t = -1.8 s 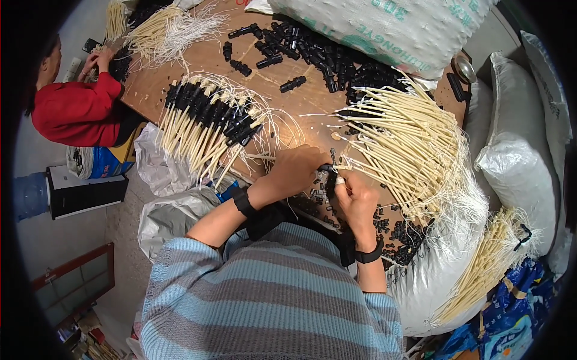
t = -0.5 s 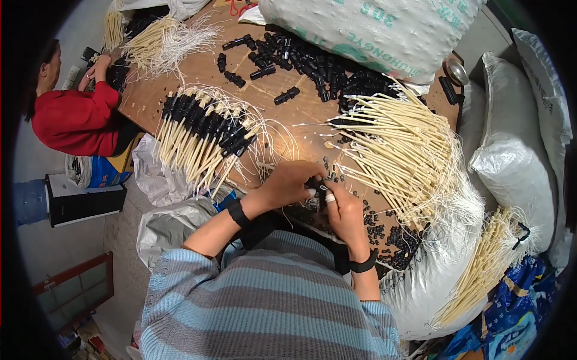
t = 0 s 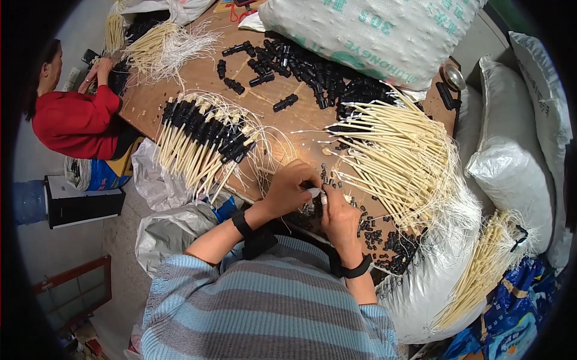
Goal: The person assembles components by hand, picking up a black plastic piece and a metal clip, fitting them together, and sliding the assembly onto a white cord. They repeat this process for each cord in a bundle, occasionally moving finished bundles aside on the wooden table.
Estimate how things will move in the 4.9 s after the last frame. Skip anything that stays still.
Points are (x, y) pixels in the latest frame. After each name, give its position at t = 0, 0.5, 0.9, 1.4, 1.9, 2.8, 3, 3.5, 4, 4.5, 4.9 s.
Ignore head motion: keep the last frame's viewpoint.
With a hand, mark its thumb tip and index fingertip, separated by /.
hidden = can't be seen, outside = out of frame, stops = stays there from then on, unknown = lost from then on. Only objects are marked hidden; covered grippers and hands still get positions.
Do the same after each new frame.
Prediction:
black plastic sleeve: (316, 192) (326, 197) (327, 195) (322, 184) (331, 196) (295, 187) (287, 185) (290, 189) (291, 187) (254, 154) hidden
cream plastic rod with white cord: (269, 172) (305, 191) (306, 188) (276, 174) (275, 180) (241, 179) (231, 183) (230, 185) (230, 182) (203, 184) hidden
left hand: (312, 192)/(316, 183) (307, 167)/(317, 162) (310, 171)/(319, 165) (322, 187)/(329, 177) (320, 196)/(335, 186) (293, 196)/(295, 189) (282, 192)/(291, 178) (285, 195)/(292, 182) (286, 193)/(292, 180) (247, 160)/(250, 151) (278, 130)/(284, 110)
right hand: (328, 200)/(325, 186) (336, 199)/(334, 193) (338, 193)/(334, 192) (331, 189)/(329, 185) (349, 192)/(345, 184) (303, 193)/(305, 193) (300, 192)/(301, 184) (306, 197)/(301, 186) (309, 196)/(303, 184) (317, 172)/(321, 154) (318, 197)/(321, 184)

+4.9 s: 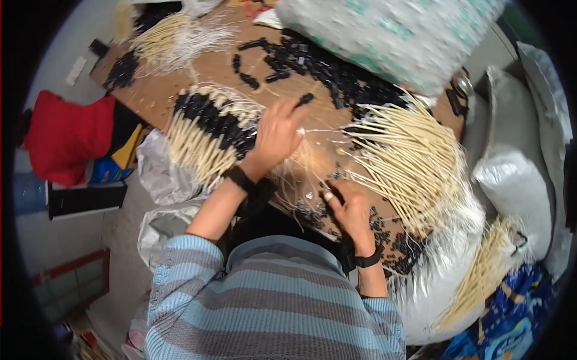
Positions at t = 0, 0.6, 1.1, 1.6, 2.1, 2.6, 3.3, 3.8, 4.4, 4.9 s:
black plastic sleeve: (304, 100) (314, 150) (317, 169) (305, 158) (303, 159) (321, 176) (326, 193) (333, 197) (341, 201) (338, 198)
cream plastic rod with white cord: (314, 174) (353, 169) (341, 188) (325, 148) (323, 151) (342, 169) (271, 183) (295, 190) (321, 197) (308, 192)
left hand: (293, 129)/(300, 109) (310, 154)/(312, 145) (313, 167)/(322, 163) (308, 167)/(307, 160) (309, 166)/(306, 166) (315, 184)/(325, 174) (316, 196)/(330, 185) (325, 192)/(330, 192) (327, 176)/(335, 172) (332, 191)/(347, 183)
right hand: (330, 197)/(334, 184) (372, 192)/(372, 182) (354, 199)/(358, 181) (377, 202)/(369, 207) (407, 211)/(394, 214) (336, 194)/(337, 188) (333, 196)/(333, 188) (338, 200)/(335, 193) (349, 201)/(347, 198) (346, 192)/(345, 187)

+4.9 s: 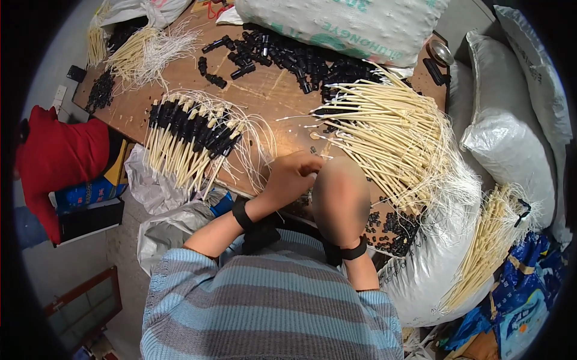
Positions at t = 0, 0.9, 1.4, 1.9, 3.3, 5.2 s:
black plastic sleeve: (317, 183) (309, 178) (311, 177) (216, 136) hidden hidden
cream plastic rod with white cord: (286, 181) (254, 174) (248, 171) (208, 180) hidden hidden
black plastic sleeve: hidden hidden hidden hidden (286, 140) (300, 155)
cream plastic rod with white cord: hidden hidden hidden hidden (337, 129) (322, 145)
left hand: (309, 177)/(323, 167) (304, 184)/(318, 169) (302, 182)/(310, 168) (211, 136)/(210, 125) (282, 149)/(296, 133) (297, 166)/(305, 155)
right hand: (325, 176)/(324, 171) (332, 189)/(328, 173) (323, 185)/(320, 172) (317, 162)/(322, 147) (369, 144)/(363, 136) (312, 176)/(314, 166)

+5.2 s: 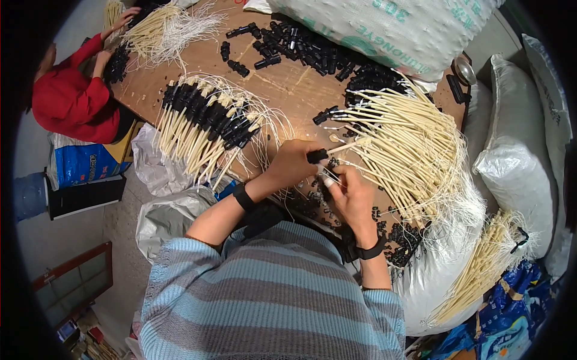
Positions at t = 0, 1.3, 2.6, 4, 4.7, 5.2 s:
black plastic sleeve: (316, 156) (323, 180) (326, 184) (320, 174) (264, 130) hidden
cream plastic rod with white cord: (341, 148) (264, 163) (310, 182) (260, 168) (207, 166) hidden
left hand: (313, 166)/(322, 156) (317, 175)/(326, 166) (315, 172)/(325, 169) (316, 180)/(323, 171) (255, 137)/(264, 126) (286, 120)/(296, 103)
right hand: (328, 179)/(331, 169) (331, 179)/(333, 173) (337, 183)/(334, 182) (337, 192)/(328, 175) (342, 156)/(348, 140) (326, 166)/(327, 156)

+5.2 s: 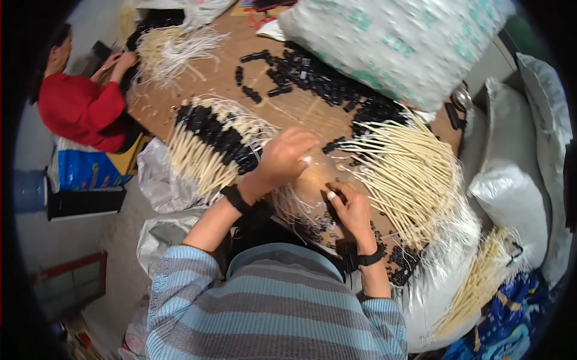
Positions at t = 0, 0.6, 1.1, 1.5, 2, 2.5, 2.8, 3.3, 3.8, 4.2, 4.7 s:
black plastic sleeve: (333, 145) (322, 166) (314, 167) (315, 175) (314, 180) (325, 187) (323, 192) (329, 200) (327, 207) (336, 214) (340, 202)
cream plastic rod with white cord: hidden hidden (348, 186) (341, 191) (334, 196) (346, 177) (347, 186) (276, 190) (297, 200) (313, 207) (294, 198)
left hand: (299, 150)/(308, 135) (315, 164)/(326, 158) (314, 176)/(322, 168) (305, 175)/(323, 170) (306, 175)/(323, 173) (323, 194)/(325, 188) (319, 197)/(325, 187) (315, 201)/(330, 193) (317, 201)/(326, 196) (326, 180)/(340, 177) (344, 206)/(349, 198)
right hand: (333, 194)/(334, 185) (413, 161)/(413, 154) (372, 209)/(372, 201) (365, 213)/(364, 204) (356, 218)/(354, 209) (334, 217)/(338, 208) (338, 211)/(338, 202) (341, 208)/(340, 201) (335, 210)/(336, 205) (347, 213)/(345, 211) (345, 205)/(341, 204)

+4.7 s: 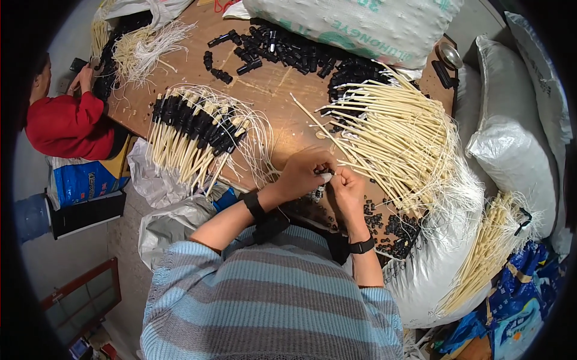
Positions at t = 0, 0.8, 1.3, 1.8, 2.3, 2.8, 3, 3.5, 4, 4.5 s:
black plastic sleeve: (324, 171) (322, 173) (319, 179) (221, 123) hidden hidden hidden hidden hidden hidden
cream plastic rod with white cord: (275, 173) (266, 166) (241, 169) (214, 172) hidden hidden hidden hidden hidden hidden
cream plastic rod with white cord: (317, 123) (317, 123) (317, 123) (317, 123) (311, 117) (316, 133) (316, 124) (324, 129) (320, 157) (326, 138)
black plastic sleeve: hidden hidden hidden hidden hidden hidden (284, 100) (290, 109) (298, 143) (311, 150)
handful of black plastic sleeves: hidden hidden hidden (260, 52) (284, 58) (307, 99) (305, 94) stops
left hand: (328, 176)/(331, 166) (315, 173)/(325, 160) (309, 180)/(317, 170) (216, 127)/(216, 115) (289, 79)/(289, 56) (290, 106)/(302, 81) (276, 97)/(289, 86) (281, 113)/(294, 102) (296, 141)/(312, 135) (309, 161)/(309, 157)
right hand: (332, 174)/(327, 174) (335, 175)/(334, 171) (329, 181)/(327, 173) (319, 152)/(322, 138) (336, 156)/(338, 148) (345, 156)/(344, 148) (346, 149)/(345, 148) (347, 157)/(346, 147) (346, 175)/(342, 164) (320, 180)/(324, 174)

